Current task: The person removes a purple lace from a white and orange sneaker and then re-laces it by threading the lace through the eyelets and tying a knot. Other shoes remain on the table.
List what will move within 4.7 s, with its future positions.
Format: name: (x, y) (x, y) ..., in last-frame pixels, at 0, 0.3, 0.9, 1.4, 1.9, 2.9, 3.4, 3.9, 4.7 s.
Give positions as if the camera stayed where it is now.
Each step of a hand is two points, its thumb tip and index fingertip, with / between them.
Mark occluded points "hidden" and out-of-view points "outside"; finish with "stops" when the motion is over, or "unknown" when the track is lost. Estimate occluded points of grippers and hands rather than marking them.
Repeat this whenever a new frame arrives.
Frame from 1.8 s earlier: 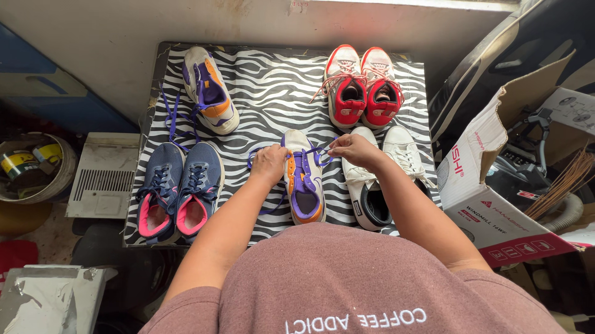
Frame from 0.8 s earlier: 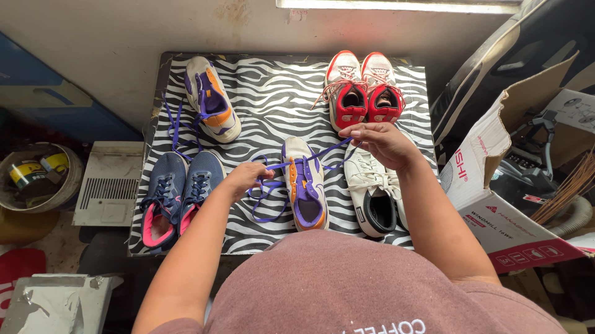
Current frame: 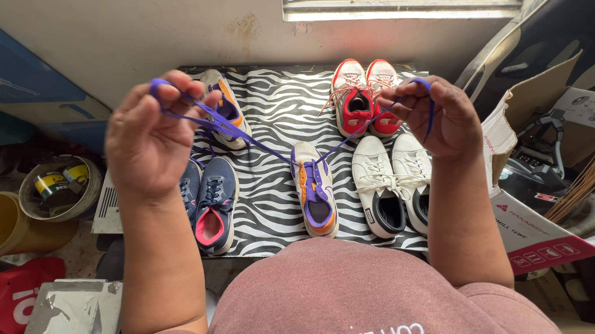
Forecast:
purple shoelace: (279, 156) (265, 153) (271, 131) (234, 165) (283, 159) (313, 165) (307, 159) (305, 168) (313, 169)
left hand: (147, 104)/(169, 102) (19, 115)/(33, 68) (220, 117)/(251, 70) (228, 89)/(232, 70) (258, 100)/(264, 88) (303, 150)/(309, 147) (293, 149)/(298, 143) (287, 146)/(291, 143) (311, 171)/(315, 168)
right hand: (442, 87)/(416, 93) (467, 79)/(431, 75) (288, 173)/(291, 176) (312, 192)/(311, 180) (294, 201)/(302, 204) (334, 152)/(331, 145) (324, 166)/(323, 162) (319, 179)/(319, 175) (315, 167)/(316, 165)

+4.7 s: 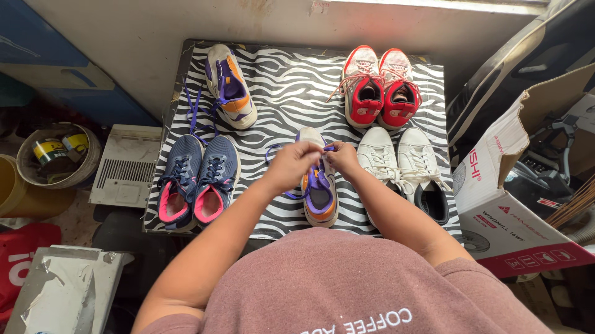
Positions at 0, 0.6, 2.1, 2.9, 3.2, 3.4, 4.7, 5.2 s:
purple shoelace: (321, 153) (305, 158) (295, 86) (319, 98) (317, 94) (320, 87) (326, 97) (330, 102)
left hand: (320, 154)/(324, 151) (320, 187)/(325, 185) outside (314, 123)/(315, 108) (334, 112)/(324, 112) (329, 107)/(322, 113) (341, 70)/(333, 75) (341, 72)/(333, 78)
right hand: (322, 152)/(323, 151) (338, 146)/(335, 144) (346, 116)/(341, 130) (326, 99)/(319, 106) (320, 103)/(313, 106) (340, 112)/(332, 92) (306, 157)/(312, 143) (319, 142)/(318, 146)

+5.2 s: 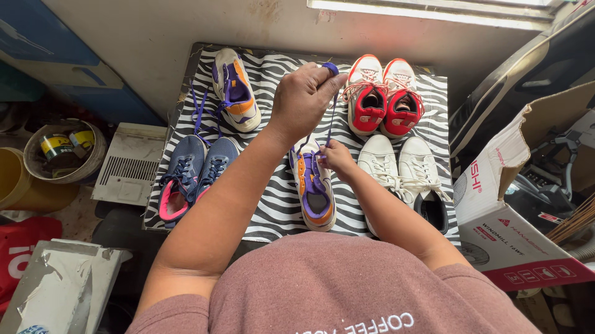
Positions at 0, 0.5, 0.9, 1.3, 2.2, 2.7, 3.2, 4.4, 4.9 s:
purple shoelace: (333, 107) (329, 100) (334, 102) (332, 101) (303, 133) (274, 131) (276, 126) stops
white, orange and purple sneaker: (313, 186) (314, 180) (318, 180) (319, 179) (320, 177) (320, 177) (321, 173) stops
left hand: (344, 77)/(337, 82) (348, 56)/(340, 63) (352, 37)/(342, 48) (338, 49)/(327, 63) (301, 107)/(286, 95) (310, 150)/(310, 146) (318, 151)/(319, 148) (306, 147)/(303, 144) (308, 148)/(303, 148)
right hand: (320, 146)/(319, 150) (311, 157)/(318, 145) (322, 145)/(325, 151) (327, 148)/(327, 152) (328, 143)/(327, 147) (328, 143)/(337, 139) (324, 146)/(327, 146) (324, 144)/(329, 142) (325, 150)/(326, 141)

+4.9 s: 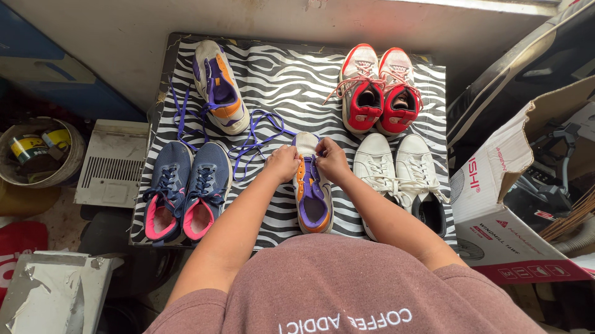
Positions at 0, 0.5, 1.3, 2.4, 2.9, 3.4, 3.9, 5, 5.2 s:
purple shoelace: (262, 137) (262, 136) (264, 139) (263, 136) (264, 135) (279, 141) (302, 131) (302, 149) (301, 143)
left hand: (299, 159)/(294, 158) (305, 163)/(308, 161) (304, 178)/(311, 169) (296, 162)/(292, 162) (292, 157)/(288, 159) (309, 165)/(311, 157) (311, 152)/(317, 118) (303, 150)/(307, 146) (293, 139)/(297, 136)
right hand: (317, 160)/(318, 152) (316, 161)/(319, 153) (317, 163)/(317, 156) (315, 160)/(316, 149) (319, 153)/(322, 150) (320, 138)/(319, 129) (327, 131)/(323, 117) (315, 157)/(312, 148) (312, 164)/(307, 155)

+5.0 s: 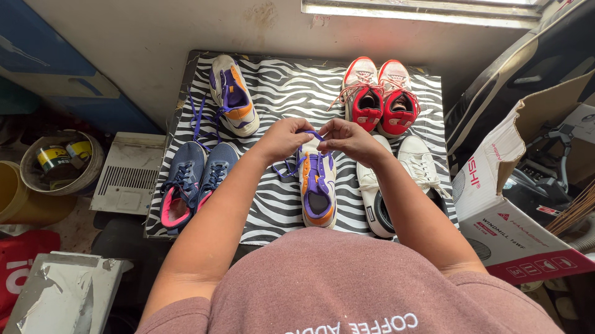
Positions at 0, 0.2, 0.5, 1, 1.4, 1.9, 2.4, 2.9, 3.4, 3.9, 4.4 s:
purple shoelace: (311, 137) (310, 133) (292, 137) (287, 142) (300, 145) (310, 157) (310, 159) (316, 150) (321, 153) (323, 154) (323, 162)
left hand: (312, 137)/(316, 135) (304, 126)/(306, 124) (278, 126)/(279, 120) (314, 159)/(319, 149) (317, 164)/(314, 165) (300, 164)/(304, 169) (307, 160)/(306, 165) (293, 157)/(294, 167) (308, 160)/(307, 168) (310, 156)/(310, 166) (318, 164)/(316, 170)
right hand: (323, 144)/(320, 137) (320, 156)/(315, 148) (321, 156)/(318, 150) (317, 155)/(313, 153) (321, 159)/(319, 154) (332, 150)/(331, 146) (326, 143)/(319, 144) (355, 135)/(356, 144) (350, 136)/(354, 127) (353, 147)/(355, 152) (341, 160)/(341, 146)

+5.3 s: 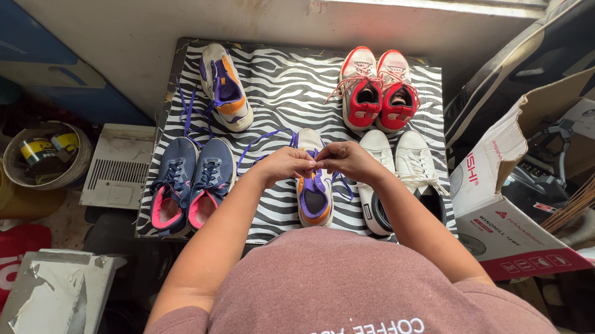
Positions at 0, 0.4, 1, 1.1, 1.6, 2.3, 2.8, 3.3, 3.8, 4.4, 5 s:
purple shoelace: (313, 158) (307, 152) (289, 147) (288, 147) (286, 147) (283, 152) (284, 151) (288, 149) (276, 157) (282, 142) (286, 150)
left hand: (314, 162)/(315, 169) (313, 167)/(299, 158) (295, 165)/(302, 159) (295, 165)/(303, 159) (298, 165)/(303, 159) (273, 154)/(274, 155) (278, 157)/(278, 149) (292, 162)/(293, 163) (256, 147)/(259, 150) (299, 161)/(293, 159) (285, 152)/(288, 153)
right hand: (318, 164)/(316, 163) (321, 143)/(320, 142) (307, 157)/(307, 157) (306, 158)/(307, 157) (305, 159)/(307, 156) (304, 161)/(305, 161) (301, 164)/(301, 161) (304, 164)/(303, 159) (303, 163)/(301, 160) (305, 161)/(307, 161) (309, 158)/(312, 157)

